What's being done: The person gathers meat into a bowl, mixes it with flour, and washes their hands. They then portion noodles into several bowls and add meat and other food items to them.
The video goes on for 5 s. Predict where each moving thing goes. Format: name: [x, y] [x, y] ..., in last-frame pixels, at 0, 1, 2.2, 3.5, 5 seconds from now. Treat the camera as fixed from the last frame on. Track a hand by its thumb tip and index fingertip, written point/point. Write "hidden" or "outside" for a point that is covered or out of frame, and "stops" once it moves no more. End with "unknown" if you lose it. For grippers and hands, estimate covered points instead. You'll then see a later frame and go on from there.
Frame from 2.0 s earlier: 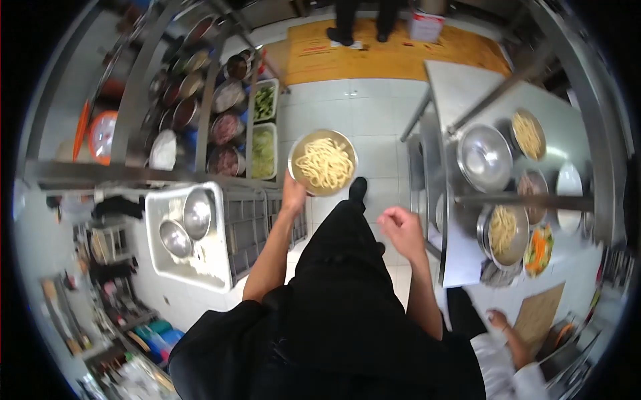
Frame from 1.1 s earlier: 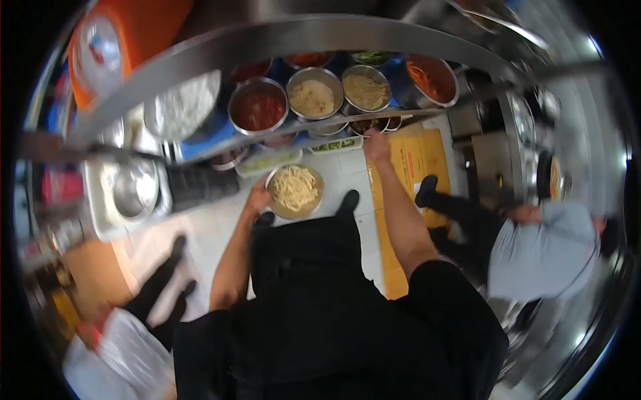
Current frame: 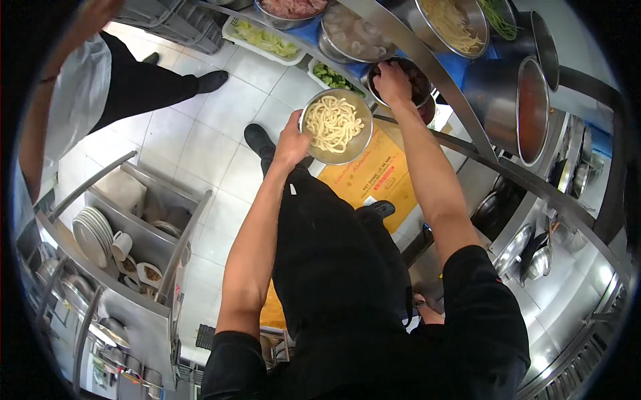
steel bowl of noodles: [335, 127] [311, 155] [173, 243] [264, 148] [335, 100]
steel pot of brown meat chunks: [399, 82] [399, 82] [399, 82] [418, 110] [426, 107]
few brown meat chunks: hidden hidden hidden [259, 161] [328, 115]
left hand: [309, 130]/[305, 111] [287, 163]/[276, 140] [164, 255]/[157, 236] [235, 158]/[241, 134] [310, 103]/[310, 88]
right hand: [380, 77]/[382, 66] [378, 76]/[378, 69] [116, 374]/[105, 364] [404, 128]/[402, 127] [352, 95]/[354, 99]

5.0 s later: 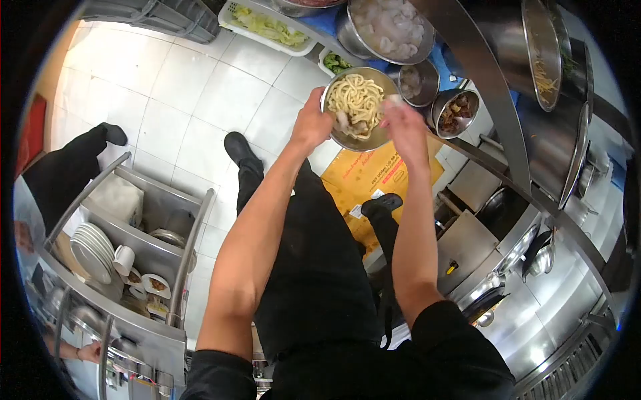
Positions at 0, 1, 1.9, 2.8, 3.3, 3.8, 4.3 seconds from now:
steel bowl of noodles: [361, 108] [285, 152] [250, 191] [249, 207] [252, 207] [250, 205] [247, 200]
few brown meat chunks: [353, 127] [283, 170] [245, 210] [249, 224] [251, 225] [252, 221] [249, 215]
few raw shrimp: [394, 102] [294, 172] hidden [243, 222] [243, 223] [240, 221] [241, 217]
left hand: [331, 113]/[328, 91] [265, 173]/[258, 149] [233, 225]/[233, 213] [232, 235]/[219, 194] [237, 235]/[224, 196] [234, 232]/[221, 197] [231, 229]/[230, 208]
right hand: [384, 106]/[384, 108] [409, 64]/[408, 62] [450, 101]/[448, 76] [449, 109]/[466, 82] [442, 94]/[453, 73] [438, 94]/[441, 67] [417, 81]/[418, 71]

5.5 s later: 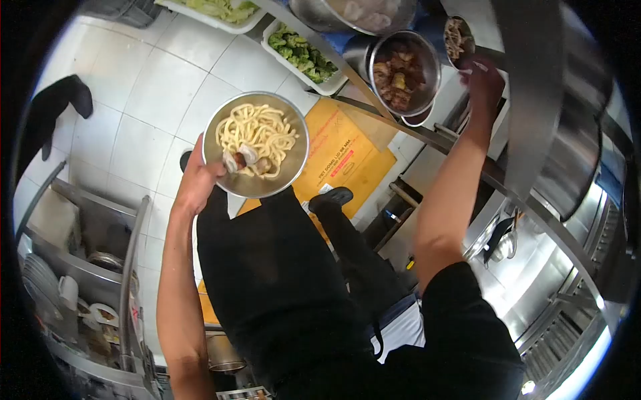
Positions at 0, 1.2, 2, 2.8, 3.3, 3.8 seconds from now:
steel bowl of noodles: [255, 144] [296, 130] [269, 137] [278, 125] [264, 118] [238, 91]
small steel container of shredded meat: [459, 42] [469, 71] hidden [448, 55] [448, 60] [430, 48]
few brown meat chunks: [248, 163] [287, 152] [253, 158] [259, 145] [243, 137] hidden
few raw shrimp: [240, 157] [274, 142] [239, 158] [248, 145] [233, 133] [205, 112]
handful of pale shredded meat: hidden [355, 119] [267, 125] [274, 114] [261, 106] [234, 80]
left hand: [220, 170]/[219, 129] [258, 149]/[247, 110] [229, 163]/[218, 124] [243, 147]/[233, 116] [225, 135]/[220, 106] [198, 116]/[193, 83]
right hand: [470, 61]/[471, 60] [364, 126]/[370, 89] [434, 66]/[436, 56] [440, 50]/[441, 40] [472, 61]/[473, 59] outside

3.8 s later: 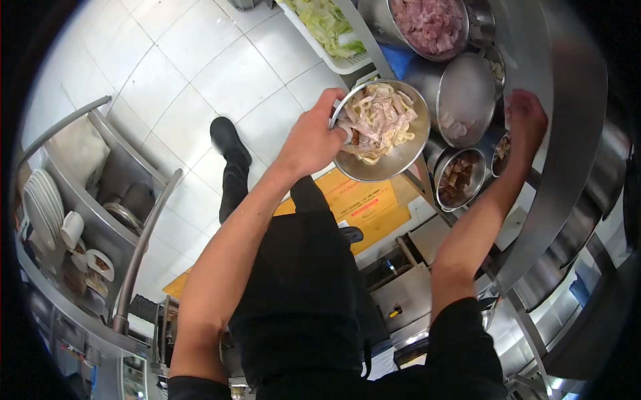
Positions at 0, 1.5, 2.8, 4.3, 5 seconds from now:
steel bowl of noodles: [380, 130] [325, 110] [330, 69] [347, 66] [323, 75]
handful of pale shredded meat: [381, 120] [330, 95] [335, 54] [350, 54] [321, 56]
round white scallops: hidden [293, 121] [303, 79] [325, 77] [300, 82]
handful of white fish slices: hidden hidden hidden [425, 43] [328, 81]
left hand: [341, 131]/[341, 98] [276, 113]/[283, 79] [280, 79]/[283, 48] [302, 78]/[300, 53] [281, 93]/[280, 63]
right hand: [512, 98]/[512, 89] [499, 96]/[505, 79] [484, 30]/[479, 18] [422, 53]/[420, 16] [470, 8]/[471, 2]

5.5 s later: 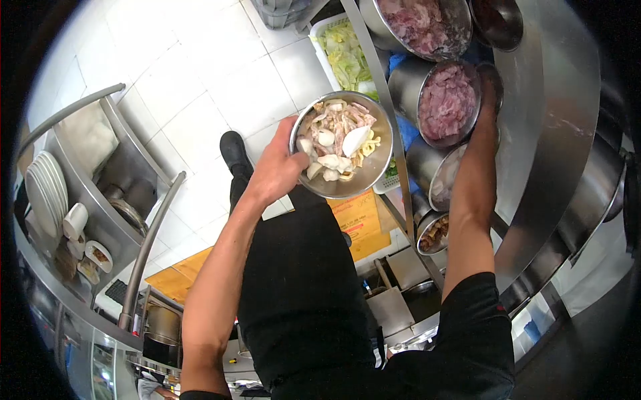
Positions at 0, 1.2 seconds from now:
steel bowl of noodles: [342, 145] [327, 188]
handful of pale shredded meat: [339, 125] [325, 155]
handful of white fish slices: [346, 151] [323, 200]
left hand: [303, 158]/[304, 121] [278, 231]/[265, 166]
right hand: [474, 78]/[479, 74] [462, 251]/[481, 209]

